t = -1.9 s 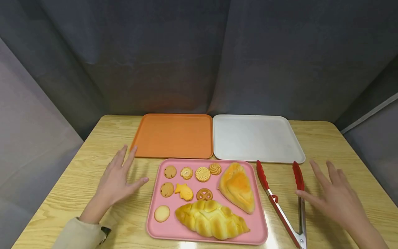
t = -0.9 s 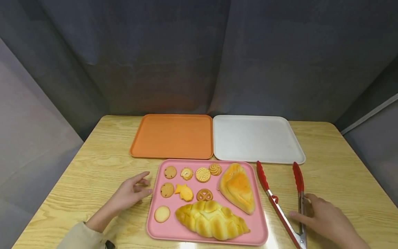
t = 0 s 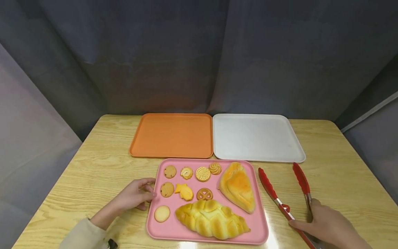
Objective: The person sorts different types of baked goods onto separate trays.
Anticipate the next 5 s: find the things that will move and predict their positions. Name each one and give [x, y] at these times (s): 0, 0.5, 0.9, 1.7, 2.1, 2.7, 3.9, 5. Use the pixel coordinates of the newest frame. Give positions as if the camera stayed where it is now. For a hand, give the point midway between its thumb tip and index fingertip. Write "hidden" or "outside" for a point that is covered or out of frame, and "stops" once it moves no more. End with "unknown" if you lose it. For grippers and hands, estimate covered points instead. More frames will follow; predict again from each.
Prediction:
red-tipped metal tongs: [297, 207] [300, 208] [307, 205] [309, 206] [300, 208] [283, 210] [264, 203] [268, 188]
triangular golden pastry: [237, 186] [237, 186] [237, 186] [237, 186] [237, 186] [237, 186] [238, 185] [241, 170]
right hand: [302, 215] [304, 216] [314, 207] [314, 208] [303, 210] [286, 211] [266, 202] [268, 187]

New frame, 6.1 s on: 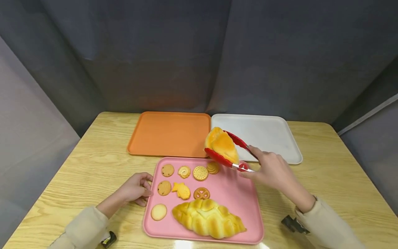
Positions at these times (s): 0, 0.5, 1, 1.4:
red-tipped metal tongs: [246, 158] [236, 146] [227, 136] hidden
triangular golden pastry: [222, 145] [213, 137] [206, 126] hidden
right hand: [247, 160] [238, 148] [230, 139] unknown

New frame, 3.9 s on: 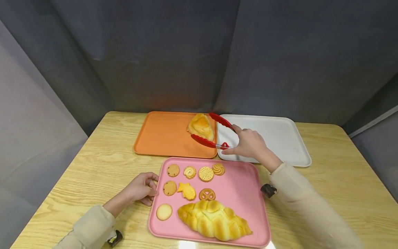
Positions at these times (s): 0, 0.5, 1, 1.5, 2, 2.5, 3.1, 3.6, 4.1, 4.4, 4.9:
red-tipped metal tongs: [228, 136] [235, 145] [245, 155] [253, 168] [263, 184] [271, 196] [274, 212] [271, 220] [267, 222] stops
right hand: [232, 138] [239, 147] [247, 157] [256, 169] [267, 185] [272, 197] [275, 211] [271, 218] [265, 221] stops

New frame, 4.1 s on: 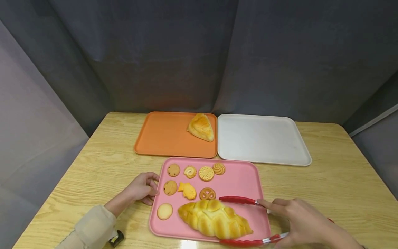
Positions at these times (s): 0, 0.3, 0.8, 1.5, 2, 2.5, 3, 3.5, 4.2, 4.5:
red-tipped metal tongs: [267, 221] [266, 219] [266, 220] [269, 217] [268, 211] [263, 201] [256, 192] [246, 180] [234, 162] [228, 155]
long ridged bread roll: [214, 219] [214, 219] [214, 219] [216, 212] [215, 205] [211, 193] [206, 182] [199, 171] [190, 154] [186, 145]
right hand: [266, 220] [265, 220] [265, 220] [269, 216] [268, 211] [263, 202] [257, 193] [248, 181] [237, 164] [232, 157]

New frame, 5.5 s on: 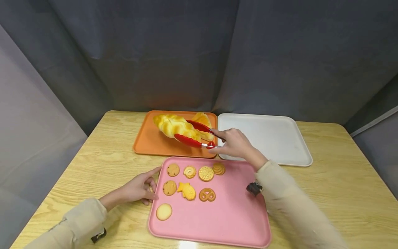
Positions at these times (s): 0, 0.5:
red-tipped metal tongs: [211, 138] [204, 133]
right hand: [215, 140] [208, 134]

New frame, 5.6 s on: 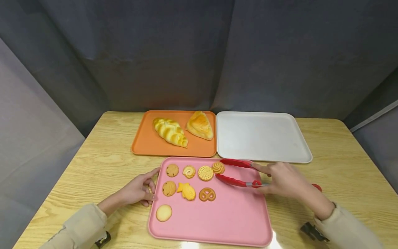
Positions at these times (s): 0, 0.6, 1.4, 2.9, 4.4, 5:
red-tipped metal tongs: [254, 175] [253, 173] [259, 171] [259, 135] [249, 127] [252, 129]
swirl cookie: [218, 168] [218, 167] [222, 162] [230, 125] [228, 120] [227, 120]
right hand: [257, 177] [255, 175] [260, 174] [262, 138] [254, 129] [255, 131]

